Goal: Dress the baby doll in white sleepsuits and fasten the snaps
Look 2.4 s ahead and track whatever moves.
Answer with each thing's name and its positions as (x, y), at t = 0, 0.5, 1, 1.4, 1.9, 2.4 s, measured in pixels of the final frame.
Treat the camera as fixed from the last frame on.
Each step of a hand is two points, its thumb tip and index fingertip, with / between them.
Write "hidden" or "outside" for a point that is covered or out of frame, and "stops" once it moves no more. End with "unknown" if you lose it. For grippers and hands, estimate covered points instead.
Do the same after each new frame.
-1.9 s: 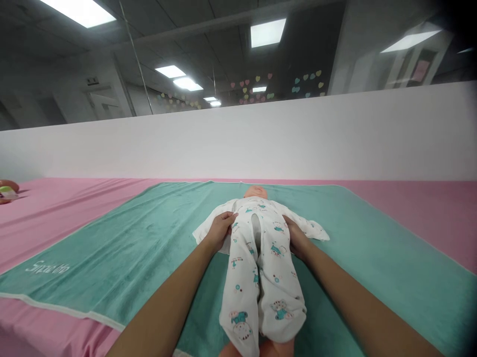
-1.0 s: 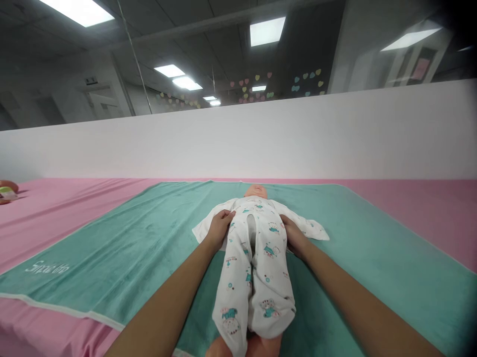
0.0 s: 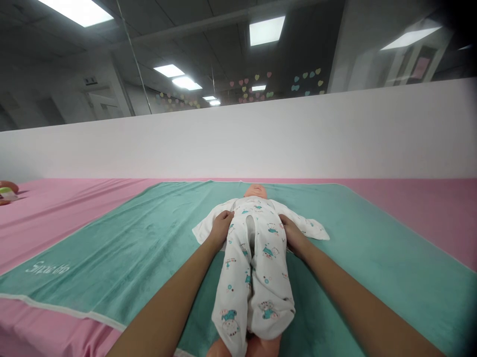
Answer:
left hand: (236, 212)/(231, 221) (235, 212)/(234, 221) (235, 212)/(234, 221) (235, 214)/(232, 221) (238, 225)/(239, 222) (243, 231)/(246, 224)

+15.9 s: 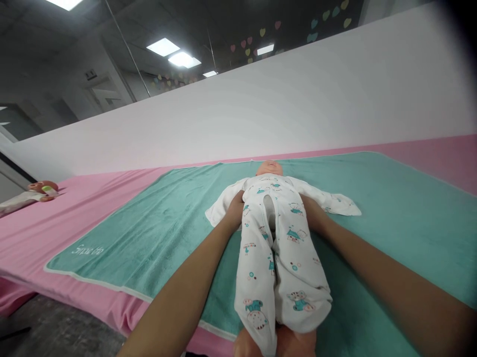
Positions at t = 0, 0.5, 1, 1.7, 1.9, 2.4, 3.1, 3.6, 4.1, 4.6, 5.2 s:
left hand: (255, 200)/(254, 199) (247, 201)/(247, 196) (238, 195)/(226, 193) (251, 190)/(253, 186) (239, 197)/(253, 200) (257, 195)/(245, 206) (258, 194)/(259, 202) (253, 194)/(259, 186) (252, 194)/(258, 186) (242, 187)/(243, 180) (262, 176)/(265, 176)

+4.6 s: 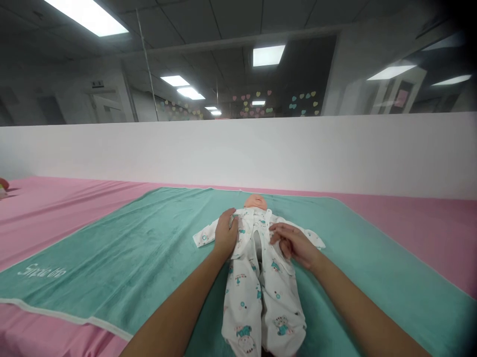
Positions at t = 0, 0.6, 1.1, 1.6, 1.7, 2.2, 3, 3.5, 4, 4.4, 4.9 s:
left hand: (236, 218)/(236, 211) (252, 210)/(254, 210) (248, 203)/(250, 210) (254, 205)/(254, 211) (254, 208)/(253, 213) (254, 210)/(254, 211) (253, 212)/(254, 211) (253, 211)/(257, 209) (252, 212)/(253, 207) (254, 212)/(253, 208) (247, 218)/(251, 217)
right hand: (278, 229)/(271, 230) (256, 211)/(265, 214) (258, 203)/(259, 210) (260, 209)/(259, 211) (259, 208)/(259, 212) (258, 208)/(257, 213) (256, 212)/(256, 212) (255, 214)/(254, 211) (255, 214)/(256, 210) (257, 212)/(258, 211) (254, 222)/(257, 220)

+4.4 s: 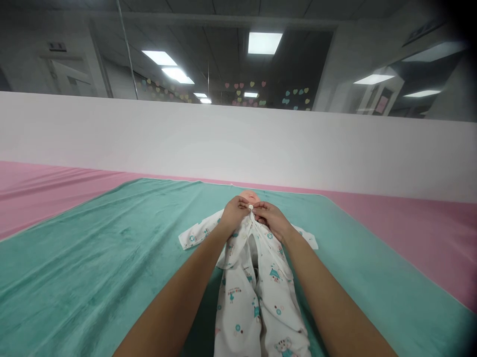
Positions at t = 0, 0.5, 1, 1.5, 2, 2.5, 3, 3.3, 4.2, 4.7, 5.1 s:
baby doll in white printed sleepsuit: (252, 242) (251, 246) stops
left hand: (251, 210)/(249, 204) (242, 216)/(247, 215) (248, 235)/(256, 225) (257, 225)/(261, 226) (258, 226)/(262, 225) (256, 228)/(257, 229) stops
right hand: (254, 210)/(255, 208) (251, 221)/(254, 218) (259, 235)/(262, 236) (266, 229)/(265, 235) (265, 227)/(263, 233) (262, 232)/(261, 232) stops

